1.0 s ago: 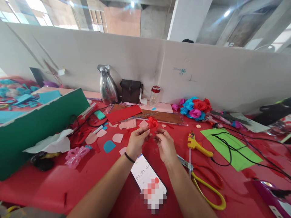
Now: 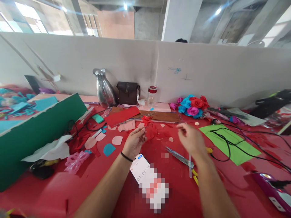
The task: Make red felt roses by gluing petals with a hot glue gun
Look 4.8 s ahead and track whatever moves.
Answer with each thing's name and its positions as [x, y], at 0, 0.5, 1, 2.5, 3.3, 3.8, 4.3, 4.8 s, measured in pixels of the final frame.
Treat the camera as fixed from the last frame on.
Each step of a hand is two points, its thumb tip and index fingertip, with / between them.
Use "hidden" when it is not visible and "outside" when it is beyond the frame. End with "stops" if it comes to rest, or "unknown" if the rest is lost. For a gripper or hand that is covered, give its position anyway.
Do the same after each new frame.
red felt rose: [146, 122] [146, 124] [143, 121] [152, 125] [148, 121] [150, 122] [152, 122] [153, 122]
yellow hot glue gun: [208, 150] [193, 140] [185, 126] [196, 126] [182, 131] [168, 137] stops
left hand: [146, 130]/[144, 129] [145, 130]/[144, 128] [143, 128]/[143, 127] [148, 133]/[151, 129] [149, 130]/[146, 127] [149, 132]/[148, 128] stops
right hand: [178, 133]/[174, 130] [197, 146]/[195, 138] [173, 131]/[175, 129] [190, 124]/[185, 128] [173, 134]/[172, 141] [161, 143]/[169, 146] stops

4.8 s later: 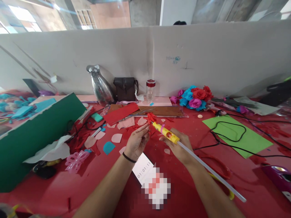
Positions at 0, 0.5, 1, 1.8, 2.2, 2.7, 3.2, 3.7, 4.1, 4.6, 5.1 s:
red felt rose: [151, 118] [151, 118] [151, 118] [150, 119] [150, 118] [145, 117] [145, 117] [150, 120] stops
yellow hot glue gun: [166, 133] [167, 134] [165, 135] [163, 138] [166, 135] [177, 132] [169, 134] [165, 135] stops
left hand: [150, 129]/[149, 124] [149, 129]/[148, 125] [149, 129]/[148, 125] [147, 128]/[147, 125] [148, 128]/[147, 124] [146, 126]/[143, 126] [144, 126]/[143, 125] [147, 128]/[148, 128] stops
right hand: [160, 137]/[168, 141] [162, 136]/[170, 141] [164, 138]/[170, 141] [165, 139]/[169, 142] [167, 138]/[171, 140] [167, 135]/[176, 141] [163, 137]/[173, 142] [160, 138]/[168, 143] [161, 138]/[169, 143] stops

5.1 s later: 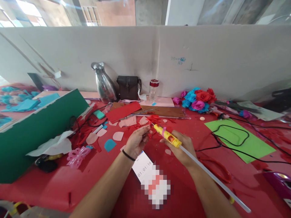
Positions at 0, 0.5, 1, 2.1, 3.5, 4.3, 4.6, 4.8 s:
red felt rose: [154, 119] [153, 119] [147, 117] [150, 117] stops
yellow hot glue gun: [168, 136] [168, 135] [193, 118] [198, 124] [189, 121] [169, 129] stops
left hand: [150, 127]/[150, 128] [150, 127]/[149, 128] [144, 124]/[144, 126] [148, 125]/[147, 126] stops
right hand: [163, 138]/[172, 144] [163, 138]/[170, 143] [197, 119]/[187, 124] [194, 129]/[197, 123] [187, 127]/[178, 130] [167, 135]/[168, 142] [166, 135]/[166, 138] [166, 135]/[167, 138]

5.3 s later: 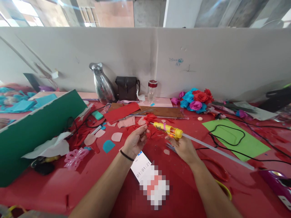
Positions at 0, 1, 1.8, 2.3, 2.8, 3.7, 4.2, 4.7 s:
red felt rose: [150, 119] [149, 119] [152, 120] [157, 119] [159, 124] [158, 122] [161, 131] [159, 128]
yellow hot glue gun: [169, 130] [173, 127] [198, 131] stops
left hand: [147, 126]/[146, 128] [146, 126]/[145, 128] [148, 127]/[147, 129] [153, 129]/[153, 131] [156, 130]/[156, 132] [158, 131]/[158, 128] [158, 134]/[156, 131] [159, 134]/[159, 131]
right hand: [166, 134]/[165, 139] [171, 132]/[173, 139] [177, 129]/[177, 133] [157, 130]/[156, 131] [158, 129]/[155, 131] [158, 129]/[155, 130] [157, 135]/[156, 133] [158, 134]/[154, 133]

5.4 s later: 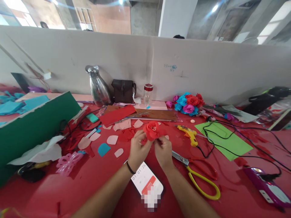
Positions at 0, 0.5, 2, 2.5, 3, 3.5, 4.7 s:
red felt rose: [153, 130] [148, 126] [149, 133] [149, 130] stops
left hand: [153, 138]/[155, 138] [152, 137]/[149, 135] [151, 136]/[150, 140] [147, 135]/[150, 132] [149, 135]/[151, 134] [149, 134]/[151, 134] [143, 136]/[146, 139]
right hand: [153, 137]/[151, 142] [149, 137]/[145, 138] [150, 140]/[151, 142] [163, 132]/[161, 131] [159, 132]/[157, 134] [158, 133]/[156, 137] [154, 138]/[156, 135]

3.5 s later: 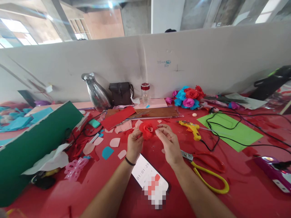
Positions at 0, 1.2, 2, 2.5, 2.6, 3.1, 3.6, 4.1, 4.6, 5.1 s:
red felt rose: [147, 130] [147, 128] [149, 128] [144, 129] [139, 126] [142, 124] [141, 124] [144, 126] [147, 132] [146, 131]
left hand: [149, 133]/[150, 133] [144, 136]/[146, 138] [144, 136]/[145, 142] [147, 133]/[147, 134] [146, 132]/[144, 133] [145, 130]/[145, 129] [145, 129]/[146, 131] [148, 132]/[146, 132] [151, 137]/[146, 139] [152, 136]/[147, 136]
right hand: [157, 131]/[155, 135] [152, 137]/[154, 134] [154, 135]/[154, 135] [158, 135]/[158, 134] [158, 133]/[158, 133] [145, 138]/[144, 139] [146, 138]/[144, 139] [152, 134]/[151, 134] [150, 138]/[149, 134] [151, 137]/[150, 136]

